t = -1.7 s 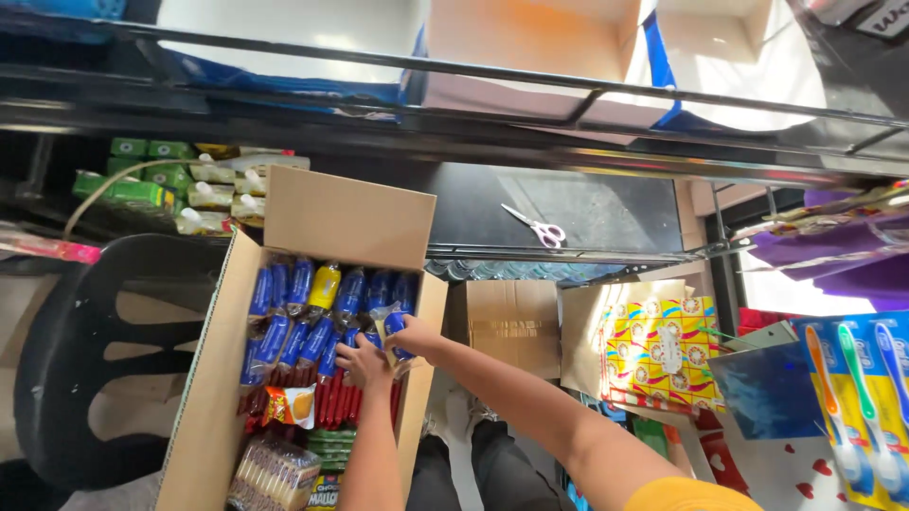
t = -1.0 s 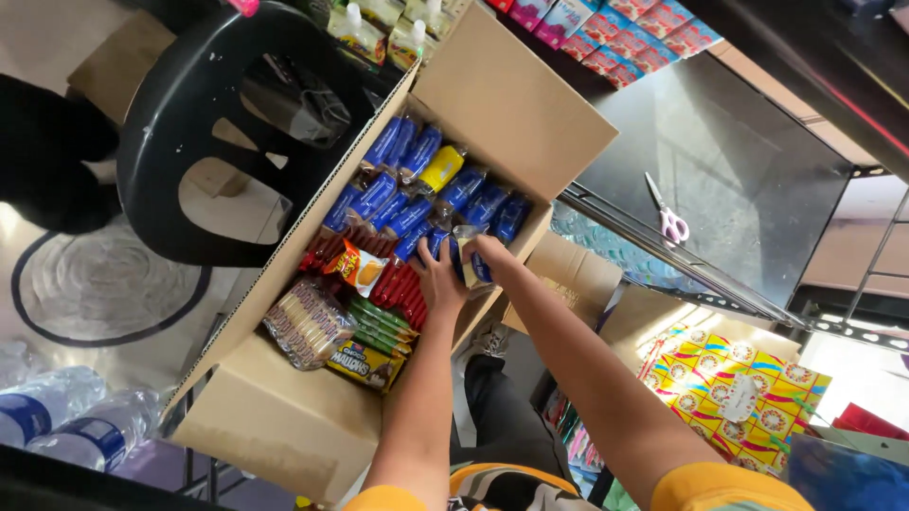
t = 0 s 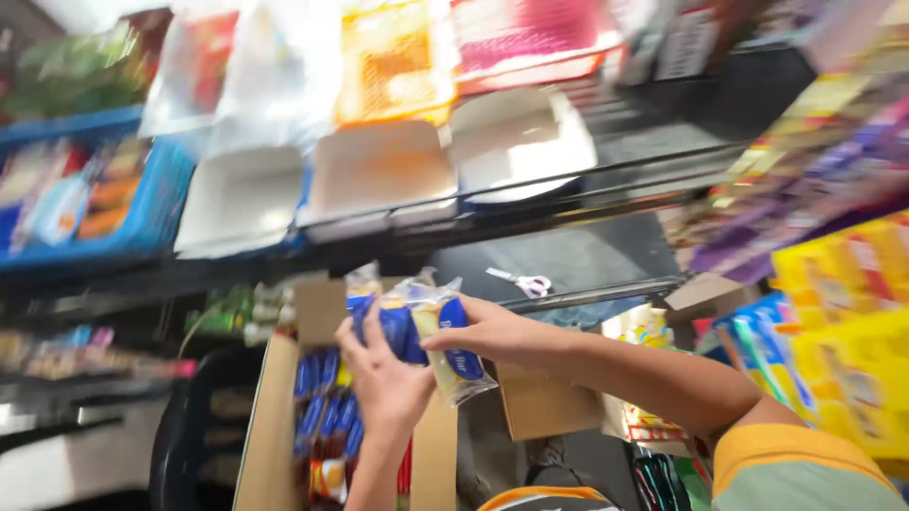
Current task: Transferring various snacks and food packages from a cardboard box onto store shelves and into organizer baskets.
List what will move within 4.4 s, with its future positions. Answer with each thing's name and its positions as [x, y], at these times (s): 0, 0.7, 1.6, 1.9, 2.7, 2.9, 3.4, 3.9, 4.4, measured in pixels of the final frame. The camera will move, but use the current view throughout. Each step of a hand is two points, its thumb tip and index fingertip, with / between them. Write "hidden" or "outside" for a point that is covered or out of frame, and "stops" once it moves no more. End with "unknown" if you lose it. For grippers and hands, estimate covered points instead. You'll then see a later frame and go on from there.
bunch of blue cookie packs: [386, 324] [562, 15] [558, 43] [552, 57] [538, 47] [535, 48] [544, 55] [531, 35] [530, 43]
blue and cream cookie pack: [452, 345] [626, 56] [604, 41] outside [553, 46] [559, 53] [567, 15] [542, 58] [539, 56]
left hand: [439, 349]/[378, 296] [570, 67]/outside [565, 62]/[570, 9] [561, 46]/[553, 9] [524, 70]/[515, 56] [524, 75]/[523, 67] [539, 90]/[531, 74] [515, 69]/[508, 60] [526, 75]/[518, 88]
right hand: [427, 339]/[416, 320] [612, 39]/[597, 50] [587, 31]/[613, 29] [572, 25]/outside [542, 51]/[557, 28] [547, 73]/[562, 43] [581, 39]/outside [552, 64]/[549, 58] [543, 74]/[549, 73]

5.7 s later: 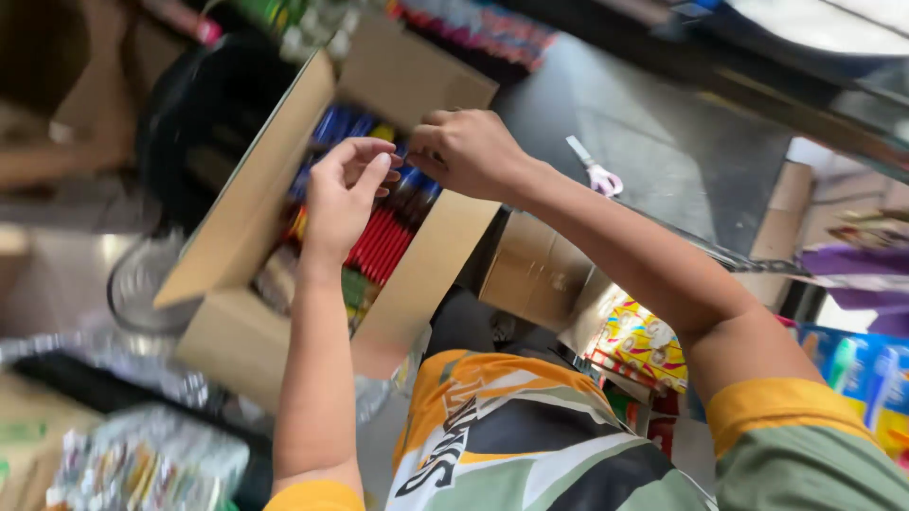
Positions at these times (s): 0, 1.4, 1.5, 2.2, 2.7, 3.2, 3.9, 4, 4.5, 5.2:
small bunch of blue cookie packs: [305, 177] [369, 176] [368, 180] [369, 213] [532, 196] outside outside outside outside outside
bunch of blue cookie packs: hidden [393, 230] [391, 237] [408, 272] [515, 274] outside outside outside outside outside
left hand: [384, 157]/[391, 149] [381, 193]/[362, 172] [376, 193]/[358, 171] [382, 235]/[348, 195] [508, 229]/[514, 141] outside outside outside outside outside
right hand: [406, 162]/[419, 154] [396, 237]/[369, 202] [399, 237]/[374, 210] [415, 272]/[385, 252] [538, 295]/[504, 237] [903, 185]/outside outside [900, 11]/outside [881, 6]/outside outside

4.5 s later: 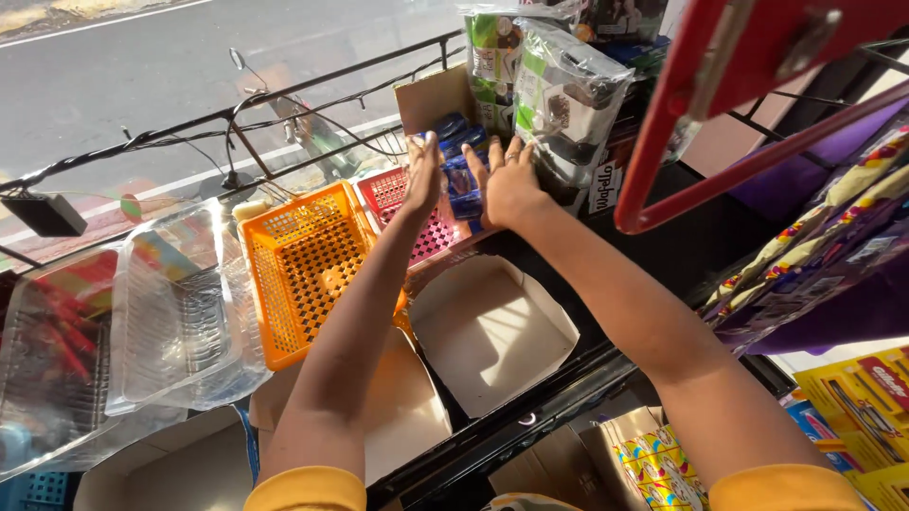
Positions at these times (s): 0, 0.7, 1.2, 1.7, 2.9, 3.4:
bunch of blue cookie packs: [463, 185] [460, 174] [459, 165] stops
left hand: [428, 132]/[402, 136] [456, 150]/[421, 155] [380, 183]/[367, 182] outside outside outside/[276, 509]
right hand: [480, 216]/[463, 145] [499, 187]/[463, 141] [497, 183]/[479, 134] outside/[325, 508] outside outside

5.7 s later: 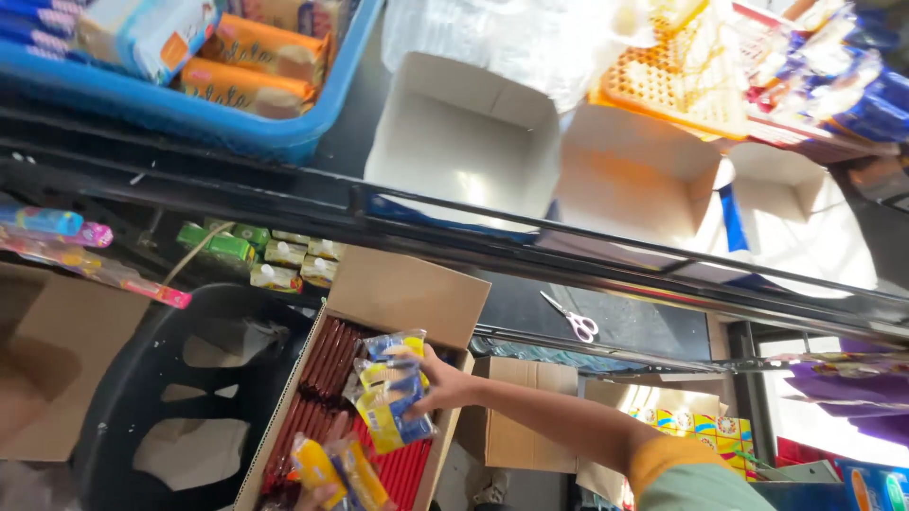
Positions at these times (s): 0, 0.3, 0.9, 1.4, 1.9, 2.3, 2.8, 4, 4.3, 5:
bunch of blue and orange cookie packs: [338, 476] [401, 467] [746, 189] outside [716, 2] [711, 1] outside [719, 11] [719, 18] [708, 12]
bunch of blue and yellow cookie packs: [393, 390] [473, 408] outside outside [838, 45] [814, 47] [787, 42] [801, 61] [785, 71] [786, 83]
left hand: [331, 500]/[351, 455] outside/[453, 444] [801, 162]/[774, 129] outside [736, 31]/[712, 26] [731, 25]/[704, 13] outside [747, 33]/[720, 26] [759, 31]/[729, 29] [737, 34]/[709, 28]
right hand: [410, 421]/[391, 358] [514, 462]/[471, 356] outside outside/[827, 13] [753, 131]/[787, 115] [779, 112]/[786, 108] [747, 120]/[763, 112] [783, 52]/[790, 25] [761, 64]/[753, 27] [748, 41]/outside

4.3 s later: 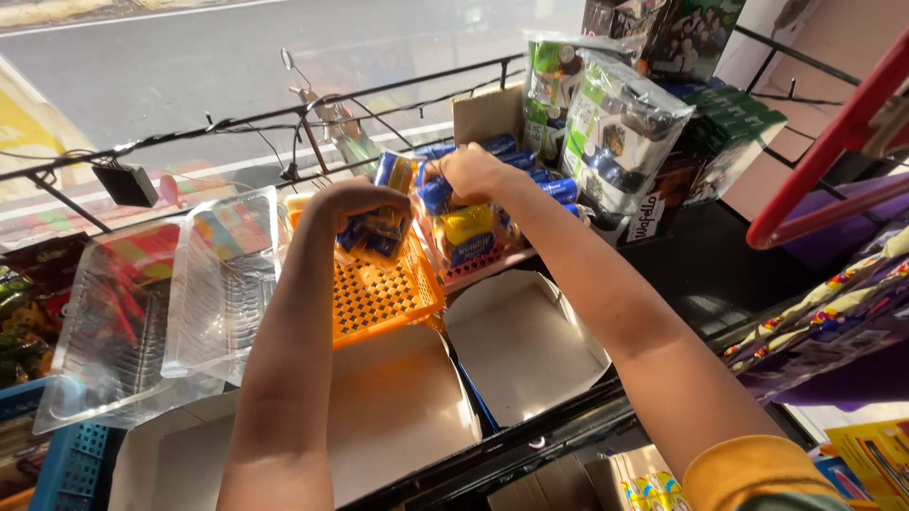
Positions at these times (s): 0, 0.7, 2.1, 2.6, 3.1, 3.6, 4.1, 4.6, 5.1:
bunch of blue and orange cookie packs: [379, 210] [375, 206] [401, 220] [393, 229] [382, 202] [538, 139] [600, 126] [571, 184] [542, 130]
bunch of blue and yellow cookie packs: [454, 206] [464, 210] [467, 199] [468, 205] [479, 218] [538, 248] stops
blue and orange cookie pack: [571, 213] [571, 213] [571, 213] [571, 213] [571, 213] [571, 213] [639, 364] [598, 273] [568, 206]
left hand: [407, 206]/[398, 205] [401, 210]/[390, 207] [400, 252]/[391, 240] [402, 252]/[407, 223] [400, 219]/[389, 185] [529, 183]/[518, 123] [578, 172]/[581, 113] [586, 196]/[553, 160] [534, 151]/[528, 104]
right hand: [448, 201]/[426, 181] [427, 194]/[431, 153] [471, 155]/[446, 127] [466, 170]/[442, 147] [477, 186]/[448, 173] [563, 198]/[580, 157] [654, 368]/[621, 331] [596, 243]/[588, 223] [585, 210]/[556, 186]

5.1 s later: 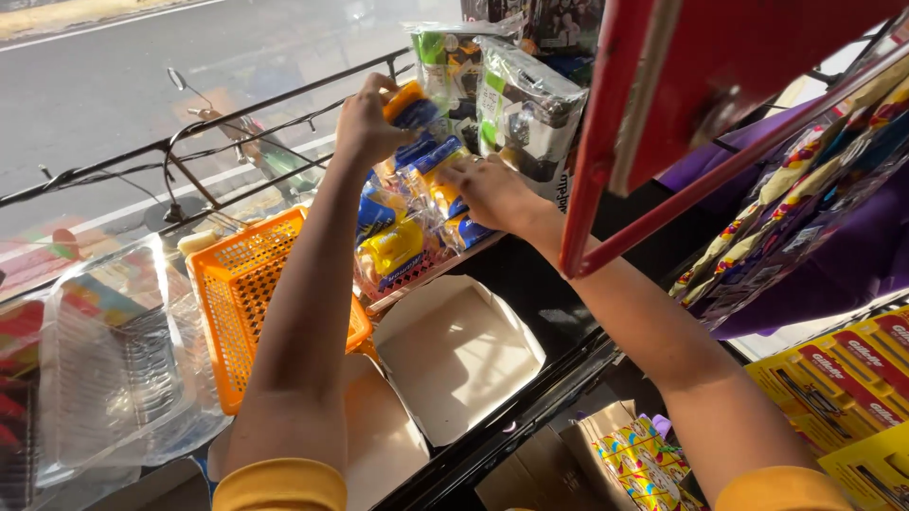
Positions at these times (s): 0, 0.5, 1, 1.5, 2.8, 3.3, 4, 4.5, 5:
bunch of blue and orange cookie packs: [413, 121] [424, 137] [411, 153] stops
bunch of blue and yellow cookie packs: [384, 231] [384, 231] [340, 227] [349, 245] hidden hidden hidden hidden [346, 261]
blue and yellow cookie pack: hidden hidden hidden hidden outside outside outside outside [407, 343]
left hand: [411, 143]/[393, 96] [432, 131]/[411, 126] [365, 206]/[347, 167] [365, 208]/[366, 199] outside outside outside outside [421, 358]/[354, 310]
right hand: [472, 195]/[437, 175] [474, 228]/[465, 209] [379, 252]/[366, 237] [380, 252]/[356, 237] outside outside outside outside [431, 378]/[384, 285]

